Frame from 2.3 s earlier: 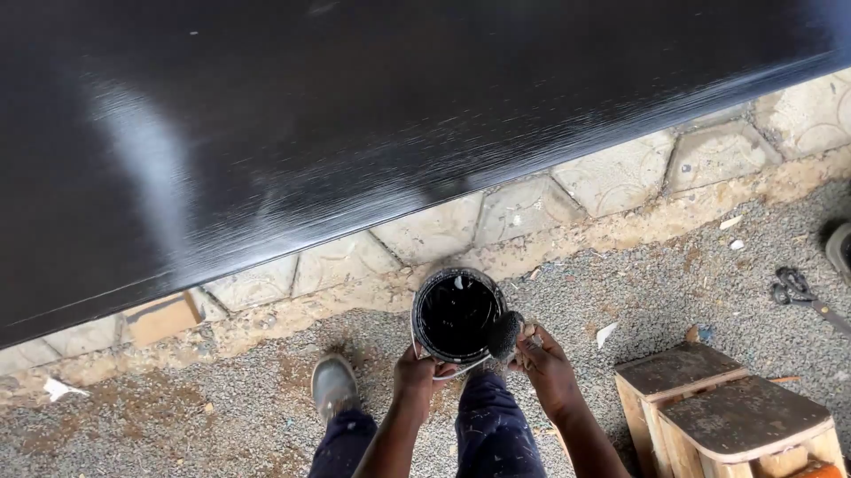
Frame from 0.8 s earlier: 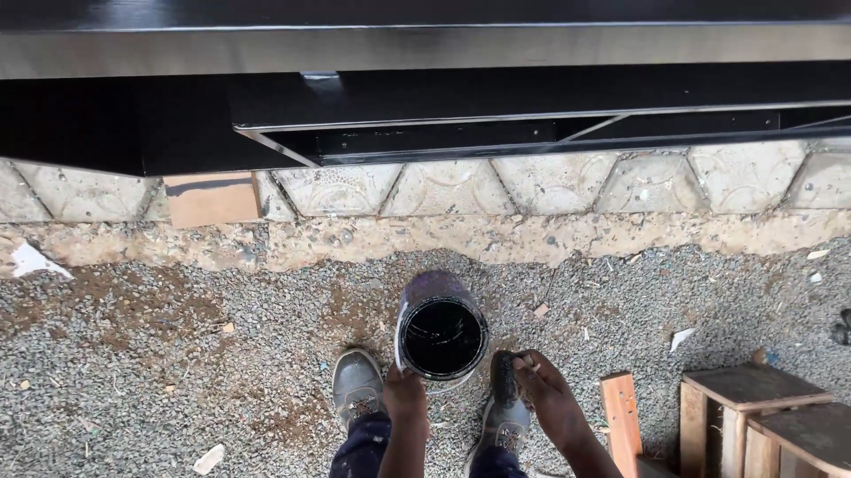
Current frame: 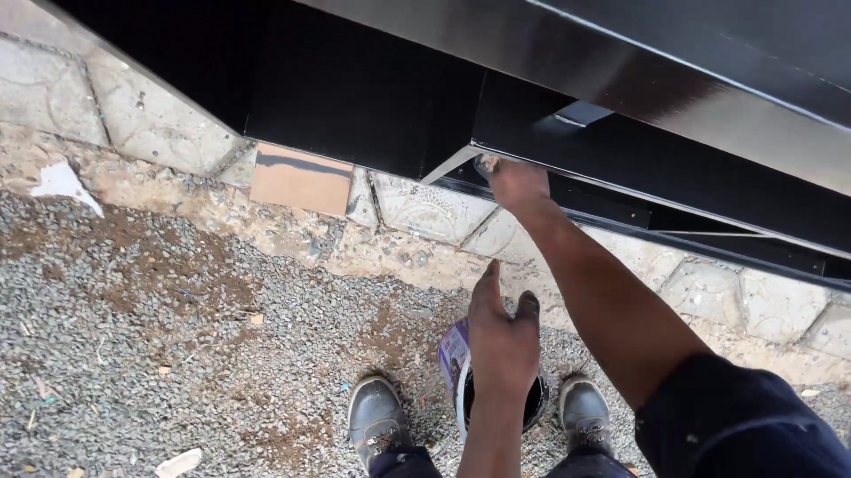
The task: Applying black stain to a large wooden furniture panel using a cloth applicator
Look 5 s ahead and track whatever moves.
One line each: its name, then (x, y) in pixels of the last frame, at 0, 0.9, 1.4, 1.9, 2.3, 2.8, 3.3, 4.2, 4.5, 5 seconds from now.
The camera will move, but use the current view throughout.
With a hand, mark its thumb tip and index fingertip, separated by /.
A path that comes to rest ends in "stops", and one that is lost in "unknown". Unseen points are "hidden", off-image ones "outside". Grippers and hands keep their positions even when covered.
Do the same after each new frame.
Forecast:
black-stained cloth applicator pad: (487, 165) (643, 210) (506, 178) (527, 177) (476, 261) (504, 427) (484, 374) (493, 388) (483, 396) (487, 396)
left hand: (526, 297)/(493, 262) (591, 284)/(563, 259) (536, 294)/(509, 274) (501, 311)/(482, 291) (451, 339)/(452, 320) outside/(464, 460) (482, 466)/(455, 433) (473, 465)/(452, 433) (469, 461)/(449, 432) (460, 461)/(446, 434)
right hand: (494, 169)/(497, 184) (611, 187)/(613, 190) (509, 175)/(517, 185) (526, 166)/(540, 171) (475, 249)/(484, 241) (505, 412)/(519, 435) (487, 377)/(488, 373) (508, 386)/(505, 384) (493, 400)/(483, 375) (492, 387)/(492, 391)

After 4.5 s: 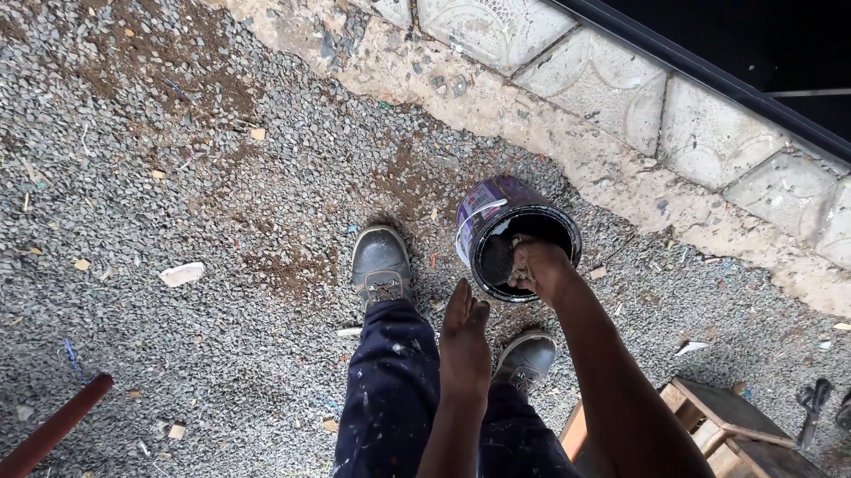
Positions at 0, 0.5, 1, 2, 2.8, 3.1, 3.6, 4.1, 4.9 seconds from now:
black-stained cloth applicator pad: (504, 259) (507, 261) (501, 264) outside outside outside hidden hidden hidden
left hand: (483, 308)/(463, 281) (474, 305)/(459, 281) (454, 299)/(453, 278) (444, 261)/(478, 269) (542, 217)/(579, 234) (368, 165)/(427, 199) unknown
right hand: (515, 262)/(507, 239) (515, 253)/(514, 256) (502, 241)/(509, 254) outside outside outside unknown

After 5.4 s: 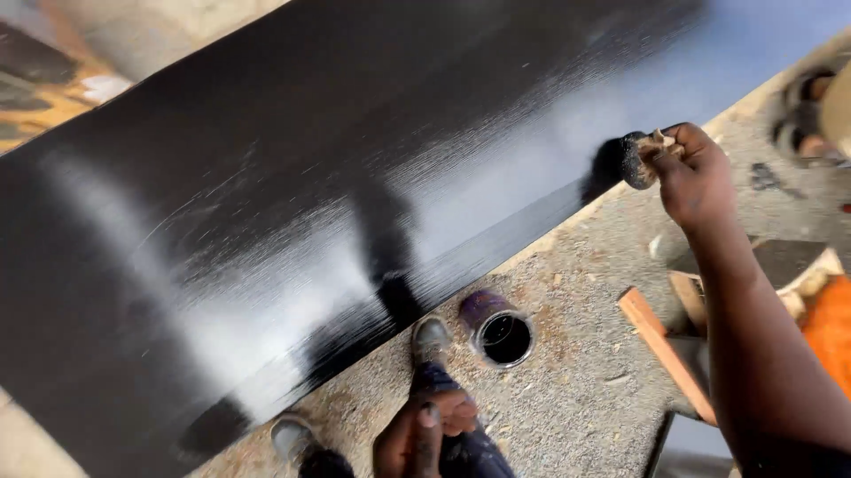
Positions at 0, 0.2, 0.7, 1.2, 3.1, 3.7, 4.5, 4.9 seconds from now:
black-stained cloth applicator pad: (644, 158) (505, 247) outside (420, 277) (602, 185) (665, 156) (300, 407) outside
left hand: (428, 411)/(464, 398) (388, 471)/(438, 447) outside outside/(303, 460) unknown
right hand: (650, 154)/(655, 162) (509, 238)/(521, 253) outside (445, 299)/(433, 277) (614, 204)/(604, 197) (677, 167)/(676, 151) (297, 420)/(313, 411) outside

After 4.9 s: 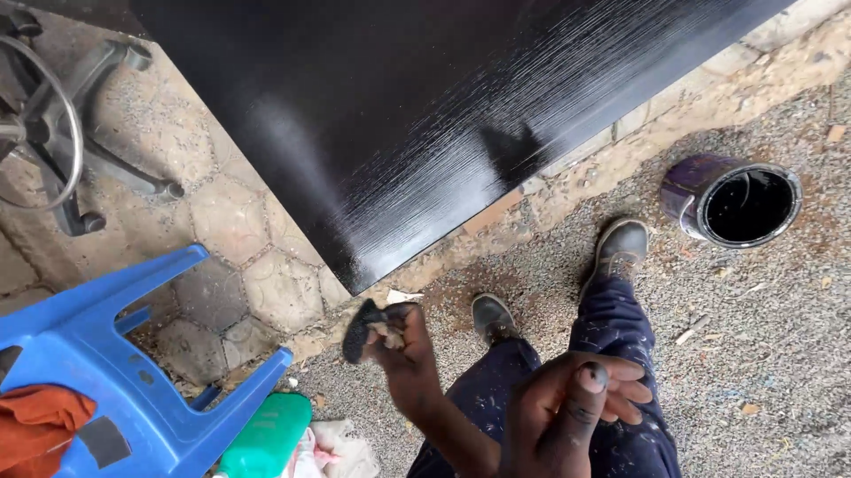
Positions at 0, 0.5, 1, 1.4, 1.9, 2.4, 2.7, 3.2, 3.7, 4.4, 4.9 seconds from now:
black-stained cloth applicator pad: (367, 331) (756, 245) (729, 194) (715, 201) (735, 200) (723, 213) (725, 217) (741, 215) outside outside outside
left hand: (600, 366)/(642, 372) (723, 308)/(723, 307) (818, 234)/(792, 214) (816, 234)/(790, 221) (818, 233)/(785, 230) (813, 236)/(787, 232) (814, 233)/(786, 230) (826, 223)/(799, 220) outside (488, 247)/(539, 223) (452, 260)/(513, 242)
right hand: (379, 339)/(391, 322) (765, 252)/(763, 246) (741, 192)/(729, 195) (738, 209)/(719, 213) (754, 198)/(744, 197) (740, 210)/(728, 210) (753, 201)/(733, 208) (745, 203)/(739, 212) outside outside outside

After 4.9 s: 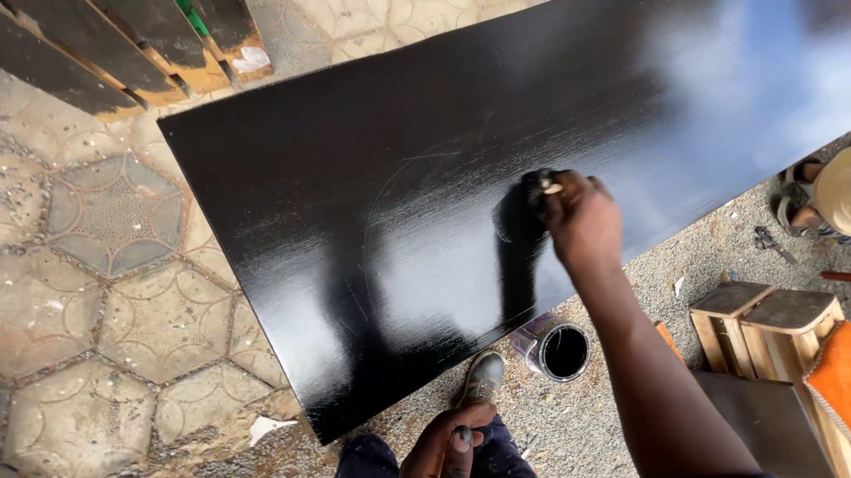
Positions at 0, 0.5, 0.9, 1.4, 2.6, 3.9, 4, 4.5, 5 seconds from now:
black-stained cloth applicator pad: (543, 191) (549, 210) (801, 105) (389, 296) (614, 176) (800, 70) (735, 96) (301, 261) (394, 399)
left hand: (458, 425)/(486, 403) (464, 373)/(486, 368) (634, 291)/(642, 293) outside/(558, 459) (722, 243)/(713, 252) (756, 177)/(756, 197) (759, 167)/(758, 189) (494, 346)/(531, 329) outside
right hand: (555, 204)/(550, 194) (563, 220)/(556, 205) (799, 108)/(809, 110) (396, 319)/(397, 309) (623, 168)/(629, 174) (793, 80)/(798, 70) (755, 92)/(759, 92) (299, 272)/(309, 256) (397, 411)/(400, 373)

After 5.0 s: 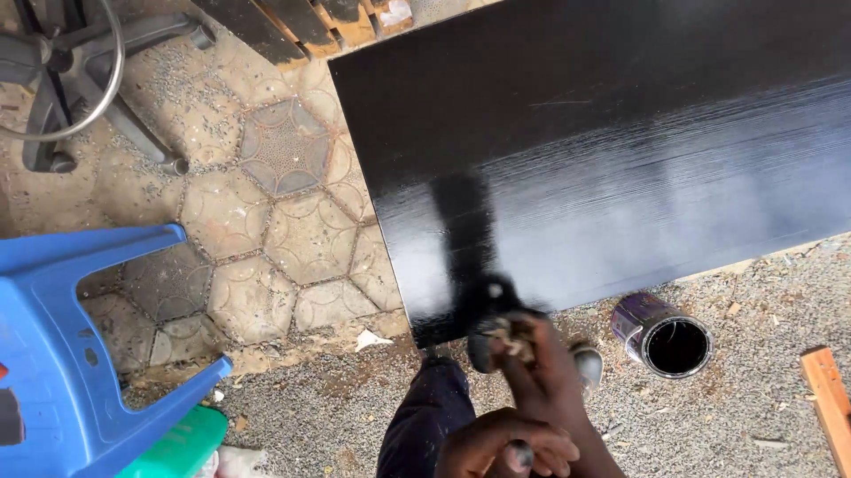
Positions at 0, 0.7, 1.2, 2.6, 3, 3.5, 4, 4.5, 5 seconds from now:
black-stained cloth applicator pad: (496, 340) (705, 378) (490, 233) (730, 395) (688, 354) (655, 334) (666, 344) (661, 349) (669, 351)
left hand: (523, 445)/(567, 443) (755, 470)/(771, 463) (372, 430)/(418, 408) (756, 434)/(756, 446) (729, 408)/(705, 397) (709, 393)/(685, 384) (701, 388)/(685, 382) (705, 387)/(687, 384) (704, 380)/(689, 376)
right hand: (497, 350)/(504, 319) (710, 383)/(718, 365) (493, 229)/(499, 237) (740, 398)/(741, 414) (691, 355)/(686, 355) (656, 338)/(653, 344) (678, 349)/(669, 345) (670, 354)/(671, 352) (675, 347)/(675, 353)

